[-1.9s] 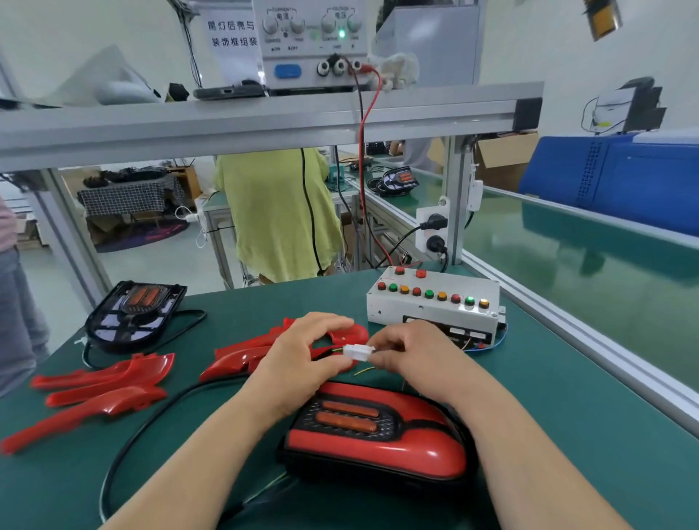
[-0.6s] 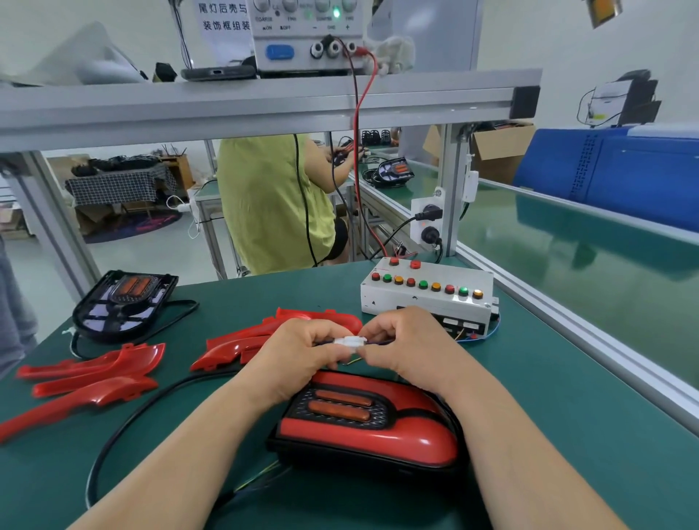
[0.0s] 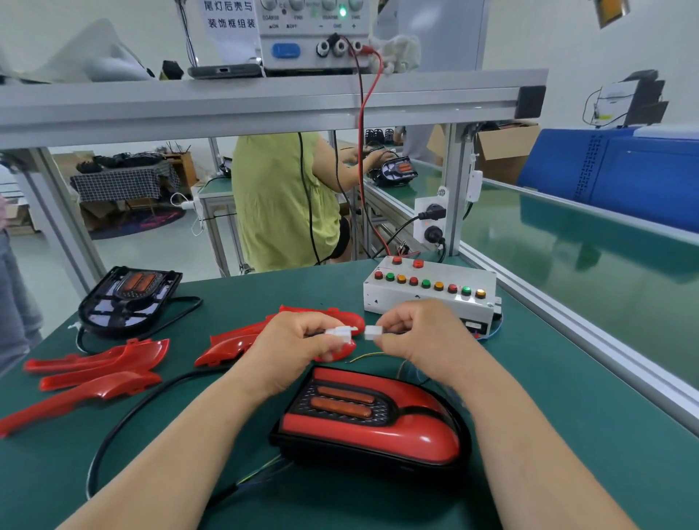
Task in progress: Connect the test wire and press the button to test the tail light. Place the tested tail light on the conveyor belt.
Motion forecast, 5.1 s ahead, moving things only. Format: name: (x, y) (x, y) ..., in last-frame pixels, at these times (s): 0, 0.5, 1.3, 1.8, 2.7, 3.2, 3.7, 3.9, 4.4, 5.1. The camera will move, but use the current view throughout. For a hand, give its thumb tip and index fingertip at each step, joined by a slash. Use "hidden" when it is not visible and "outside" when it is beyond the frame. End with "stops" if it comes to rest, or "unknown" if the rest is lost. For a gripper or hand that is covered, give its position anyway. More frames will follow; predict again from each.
red and black assembled tail light: (369, 422) (369, 422) (344, 388) (367, 292) (373, 285) (331, 317) (418, 282) (373, 343) (371, 305) outside
multicoloured test wires with white connector: (375, 332) (387, 360) (419, 392) stops
left hand: (344, 340)/(351, 336) (329, 351)/(337, 336) (307, 325)/(318, 347) (287, 285)/(312, 302) (224, 275)/(223, 274) (306, 294)/(314, 310) (260, 299)/(252, 315) (280, 262)/(290, 278) (320, 294)/(345, 299) (638, 201)/outside
right hand: (374, 343)/(372, 336) (381, 364)/(388, 356) (411, 291)/(405, 291) (402, 267)/(367, 271) (434, 257)/(373, 264) (386, 275)/(317, 282) (464, 250)/(414, 250) (388, 282)/(350, 309) (403, 262)/(358, 277) outside

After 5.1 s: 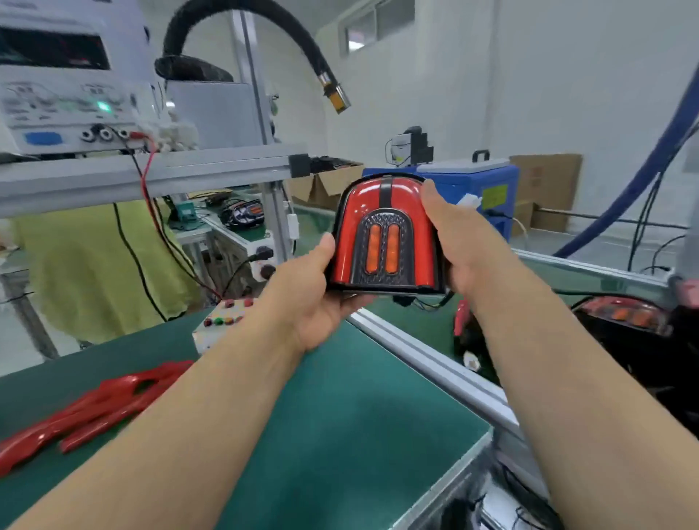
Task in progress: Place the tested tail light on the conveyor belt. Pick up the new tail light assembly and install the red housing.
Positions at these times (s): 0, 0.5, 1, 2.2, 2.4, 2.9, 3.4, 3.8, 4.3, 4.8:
red and black assembled tail light: (386, 237) (540, 251) (545, 276) hidden hidden hidden hidden hidden hidden hidden
left hand: (327, 240)/(361, 251) (503, 240)/(529, 257) (511, 256)/(524, 282) (293, 311)/(309, 345) (181, 362)/(192, 394) (6, 436)/(29, 458) outside outside outside outside
right hand: (419, 181)/(416, 210) (577, 203)/(597, 229) (588, 261)/(604, 248) (418, 234)/(395, 240) (308, 302)/(286, 316) (107, 398)/(73, 416) (109, 427)/(85, 430) (115, 425)/(96, 421) (110, 433)/(87, 439) (75, 432)/(62, 437)

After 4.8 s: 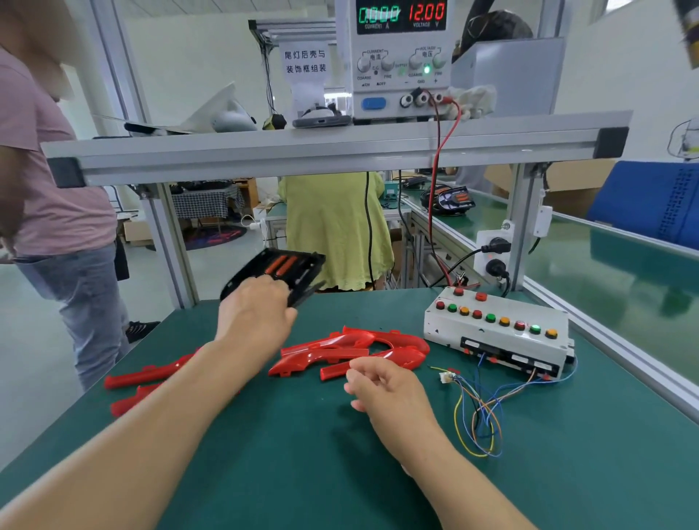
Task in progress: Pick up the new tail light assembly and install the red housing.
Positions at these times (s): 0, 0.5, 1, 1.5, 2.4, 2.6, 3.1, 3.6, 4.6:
black tail light assembly with orange strips: (275, 274) (354, 334) (374, 381) (360, 414) (358, 417) (356, 423) (354, 410) (357, 405) (360, 451)
left hand: (291, 301)/(284, 293) (393, 361)/(381, 364) (360, 345)/(365, 357) (336, 333)/(335, 297) (327, 341)/(338, 333) (332, 350)/(342, 350) (319, 359)/(333, 388) (307, 369)/(328, 383) (314, 403)/(313, 402)
right hand: (348, 372)/(342, 372) (387, 332)/(364, 341) (396, 355)/(386, 372) (380, 361)/(385, 384) (382, 367)/(362, 368) (382, 369)/(367, 380) (406, 340)/(379, 368) (416, 342)/(392, 374) (408, 367)/(418, 394)

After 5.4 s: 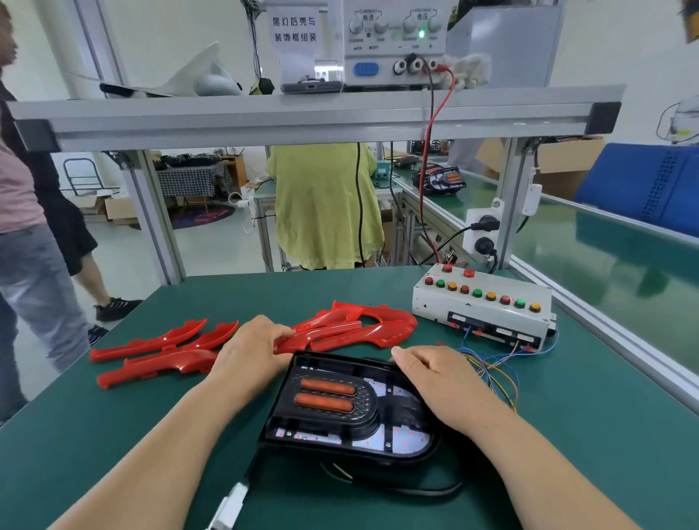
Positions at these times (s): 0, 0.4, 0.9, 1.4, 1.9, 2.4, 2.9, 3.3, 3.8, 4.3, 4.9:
black tail light assembly with orange strips: (352, 409) (357, 406) (357, 406) (357, 406) (351, 404) (357, 393) (373, 351) stops
curved red plastic housing piece: (307, 338) (305, 303) (372, 328) (409, 316) (367, 313) (360, 304) (376, 345) (369, 362) (370, 369) (372, 372) (372, 376)
left hand: (305, 350)/(299, 341) (293, 309)/(301, 301) (392, 326)/(394, 327) (356, 344)/(374, 321) (330, 344)/(339, 330) (322, 334)/(334, 318) (321, 359)/(335, 344) (314, 372)/(333, 352) (323, 386)/(338, 365) (329, 392)/(342, 374) (327, 391)/(343, 373)
right hand: (394, 346)/(404, 369) (395, 342)/(391, 327) (362, 360)/(368, 312) (419, 317)/(402, 302) (394, 376)/(428, 388) (406, 355)/(427, 372) (421, 316)/(423, 338) (422, 329)/(408, 323) (424, 327)/(404, 327) (424, 331)/(399, 334) (406, 354)/(397, 338)

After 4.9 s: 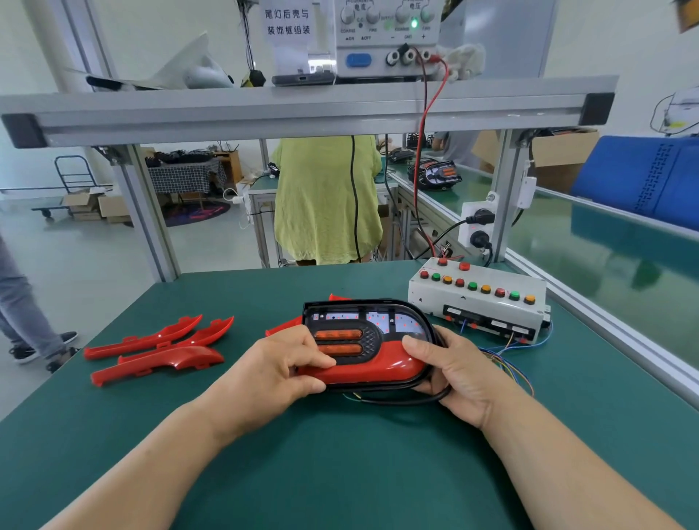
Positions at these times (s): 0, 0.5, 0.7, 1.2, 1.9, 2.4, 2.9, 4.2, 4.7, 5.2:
left hand: (323, 385)/(339, 367) (325, 384)/(337, 365) (322, 385)/(333, 367) (311, 364)/(303, 365) (319, 385)/(334, 368) (324, 396)/(335, 373) (320, 376)/(311, 365) (321, 376)/(312, 384) (320, 379)/(309, 388) (322, 382)/(309, 386)
right hand: (401, 347)/(393, 332) (399, 350)/(395, 332) (400, 349)/(395, 331) (402, 350)/(396, 332) (418, 329)/(396, 329) (397, 363)/(395, 332) (398, 360)/(394, 330) (396, 359)/(391, 331) (393, 364)/(391, 335) (395, 367)/(389, 335)

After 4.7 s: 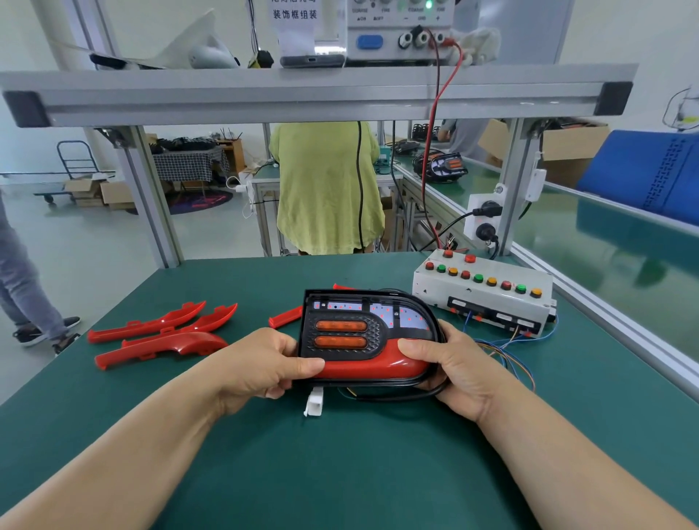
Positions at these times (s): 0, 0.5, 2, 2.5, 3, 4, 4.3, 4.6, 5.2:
black tail light assembly with orange strips: (369, 338) (369, 338) (369, 344) (360, 356) (355, 355) (355, 354) (354, 354) (354, 354) (362, 356)
curved red plastic housing piece: (369, 366) (370, 369) (374, 370) (369, 380) (362, 380) (361, 379) (361, 379) (361, 378) (368, 382)
curved red plastic housing piece: (161, 348) (161, 348) (229, 320) (353, 307) (359, 310) (360, 307) (362, 311) (361, 312) (359, 316)
left hand: (323, 367)/(312, 375) (326, 370)/(312, 374) (209, 344)/(217, 333) (319, 314)/(338, 292) (324, 315)/(345, 293) (326, 310)/(350, 289) (329, 315)/(354, 296) (330, 316)/(354, 298) (297, 287)/(313, 307)
right hand: (398, 354)/(395, 325) (399, 357)/(393, 325) (406, 341)/(401, 303) (393, 345)/(387, 302) (389, 350)/(384, 302) (390, 348)/(385, 299) (391, 349)/(384, 301) (396, 314)/(379, 307) (398, 315)/(386, 318)

